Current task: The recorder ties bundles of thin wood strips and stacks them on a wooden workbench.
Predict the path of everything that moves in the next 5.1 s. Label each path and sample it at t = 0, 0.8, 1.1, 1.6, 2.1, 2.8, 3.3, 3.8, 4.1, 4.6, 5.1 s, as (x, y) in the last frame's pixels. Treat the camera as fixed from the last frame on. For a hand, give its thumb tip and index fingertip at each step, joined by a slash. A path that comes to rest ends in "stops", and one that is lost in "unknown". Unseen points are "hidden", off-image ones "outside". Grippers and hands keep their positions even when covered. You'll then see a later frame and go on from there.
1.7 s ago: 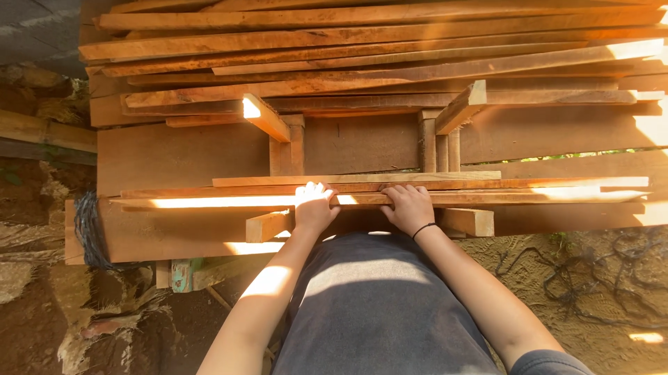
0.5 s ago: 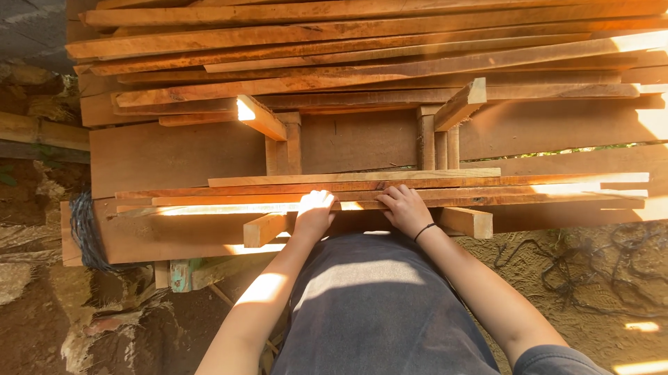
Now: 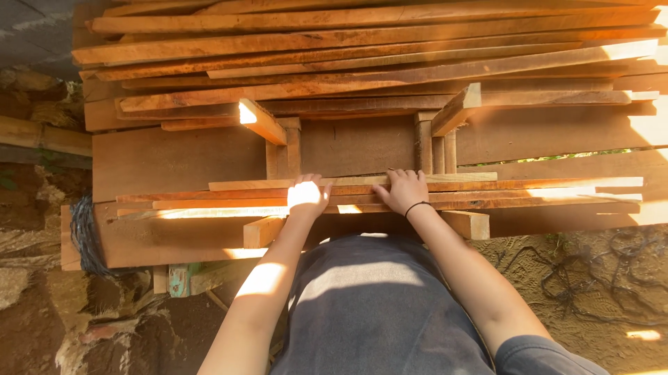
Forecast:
long orange-brown wood strip: (388, 78) (388, 78) (383, 90) (378, 75) (376, 131) (379, 144) (369, 151) (371, 157) (370, 166) (370, 170) (370, 173)
left hand: (331, 185)/(319, 177) (325, 102)/(318, 84) (312, 100)/(316, 93) (279, 96)/(275, 76) (333, 151)/(335, 129) (340, 155)/(342, 148) (342, 161)/(342, 154) (348, 164)/(339, 153) (347, 176)/(337, 166) (350, 168)/(339, 171) (348, 180)/(338, 170)
right hand: (376, 186)/(389, 173) (400, 99)/(409, 70) (420, 88)/(420, 88) (409, 84)/(419, 50) (409, 148)/(414, 119) (386, 152)/(387, 143) (370, 150)/(380, 148) (370, 162)/(379, 147) (375, 174)/(384, 159) (371, 162)/(385, 166) (373, 179)/(382, 164)

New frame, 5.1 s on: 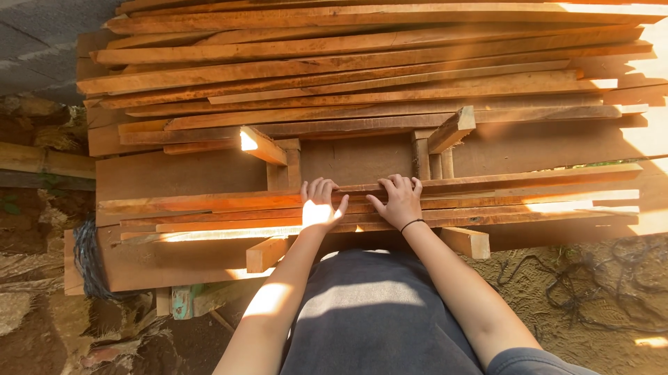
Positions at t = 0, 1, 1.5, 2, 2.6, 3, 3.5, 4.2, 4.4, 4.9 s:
long orange-brown wood strip: (368, 192) (366, 207) (367, 208) (364, 209) (367, 216) (366, 215) (372, 216) stops
long dark-edged wood strip: (369, 125) (369, 125) (369, 125) (369, 125) (369, 125) (369, 125) (369, 125) (359, 125) (356, 131) (343, 76)
left hand: (347, 199)/(337, 190) (337, 210)/(326, 198) (339, 221)/(332, 207) (342, 221)/(337, 205) (343, 225)/(341, 210) (349, 232)/(340, 209) (344, 150)/(339, 144) (317, 147)/(313, 128) (315, 146)/(310, 130) (296, 92)/(297, 74)
right hand: (371, 198)/(380, 182) (368, 204)/(375, 197) (366, 215)/(375, 201) (363, 216)/(367, 198) (363, 226)/(365, 207) (356, 233)/(363, 207) (367, 144)/(377, 136) (388, 140)/(391, 121) (388, 143)/(391, 123) (378, 91)/(387, 60)

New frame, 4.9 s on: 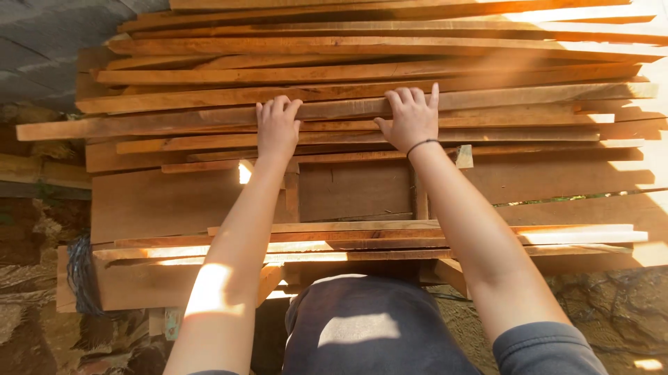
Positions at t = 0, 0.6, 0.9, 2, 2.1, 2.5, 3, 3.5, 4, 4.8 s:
long dark-edged wood strip: (344, 109) (357, 192) (373, 190) (364, 193) (365, 192) (368, 200) (370, 209) (370, 210) (372, 214) (371, 226)
left hand: (298, 122)/(299, 105) (331, 188)/(327, 170) (329, 197)/(329, 180) (334, 203)/(333, 191) (347, 199)/(335, 191) (344, 206)/(335, 193) (341, 217)/(329, 208) (343, 206)/(328, 208) (333, 207)/(327, 207) (332, 215)/(325, 222)
right hand: (379, 121)/(389, 92) (407, 181)/(413, 155) (399, 188)/(403, 163) (377, 200)/(381, 189) (367, 198)/(380, 190) (371, 204)/(380, 191) (374, 216)/(383, 201) (372, 216)/(387, 205) (379, 210)/(388, 204) (370, 222)/(380, 219)

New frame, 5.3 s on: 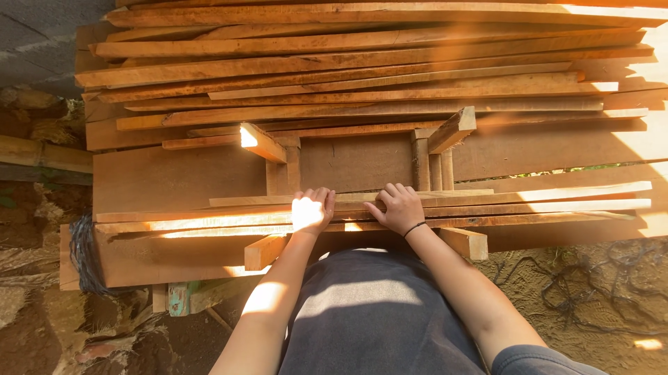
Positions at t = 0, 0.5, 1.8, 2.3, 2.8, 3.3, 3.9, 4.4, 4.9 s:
long orange wood strip: (383, 11) (383, 11) (383, 11) (376, 23) (373, 87) (370, 144) (389, 150) (364, 166) (368, 169)
left hand: (334, 193)/(328, 196) (337, 199)/(331, 192) (330, 33)/outside (345, 48)/(336, 15) (351, 108)/(329, 91) (350, 155)/(334, 147) (350, 164)/(340, 156) (341, 172)/(334, 166) (343, 183)/(336, 171)
right hand: (368, 203)/(381, 199) (368, 201)/(377, 187) (415, 25)/outside (408, 35)/(419, 16) (397, 107)/(407, 80) (380, 154)/(384, 137) (379, 161)/(381, 148) (373, 172)/(374, 163) (368, 180)/(373, 164)

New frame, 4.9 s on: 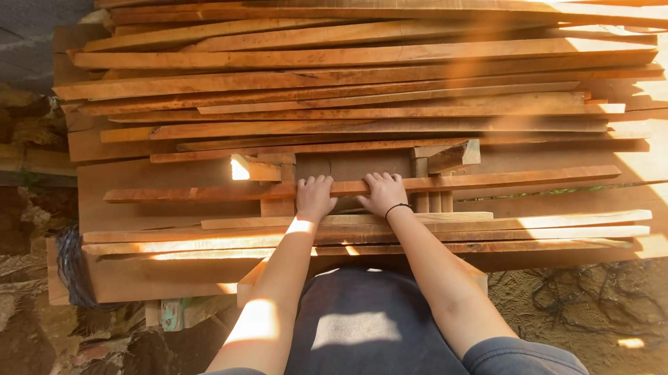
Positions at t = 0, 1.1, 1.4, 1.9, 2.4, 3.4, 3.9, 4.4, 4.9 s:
thin wood strip with pointed ends: (365, 250) (365, 250) (365, 250) (365, 250) (365, 250) (363, 240) (364, 213) (367, 198) (367, 200)
long orange-brown wood strip: (365, 239) (365, 239) (365, 239) (365, 239) (365, 239) (364, 229) (364, 203) (368, 186) (369, 194)
long dark-edged wood strip: (365, 229) (365, 229) (365, 229) (365, 229) (365, 229) (364, 221) (364, 194) (368, 179) (368, 188)
long orange wood strip: (361, 186) (358, 207) (360, 210) (361, 216) (364, 218) (364, 213) (363, 185) (369, 169) (370, 177)
left hand: (335, 199)/(328, 187) (328, 193)/(318, 203) (325, 198)/(319, 202) (323, 200)/(317, 209) (324, 205)/(319, 212) (308, 247)/(323, 257) (318, 198)/(321, 206) (331, 190)/(326, 195) (325, 208)/(324, 194)
right hand: (361, 198)/(366, 181) (358, 203)/(370, 198) (360, 204)/(375, 201) (355, 211)/(370, 207) (357, 220)/(368, 209) (366, 250)/(360, 202) (367, 220)/(362, 176) (364, 202)/(361, 162) (378, 206)/(376, 191)

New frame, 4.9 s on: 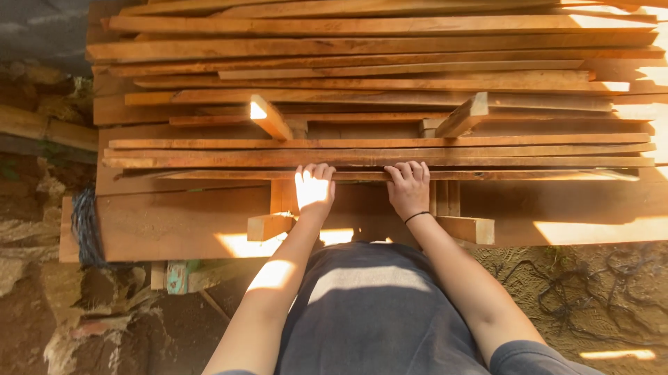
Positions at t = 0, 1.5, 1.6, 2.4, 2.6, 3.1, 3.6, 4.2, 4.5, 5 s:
thin wood strip with pointed ends: (376, 175) (373, 209) (372, 206) (370, 216) stops
long reddish wood strip: hidden (380, 176) (380, 176) (380, 176) (380, 176) (381, 189) (380, 201) (380, 207) stops
left hand: (334, 184)/(334, 169) (337, 210)/(326, 202) (335, 212)/(327, 201) (336, 198)/(326, 178) (330, 198)/(325, 177) (338, 202)/(325, 181) (340, 208)/(332, 194) (341, 213)/(330, 202) (332, 191)/(327, 169) (329, 182)/(326, 169)
right hand: (387, 182)/(386, 166) (382, 212)/(396, 201) (388, 216)/(396, 203) (387, 205)/(394, 188) (389, 198)/(397, 177) (389, 202)/(400, 183) (387, 206)/(400, 195) (386, 217)/(396, 202) (393, 196)/(403, 174) (398, 183)/(401, 168)

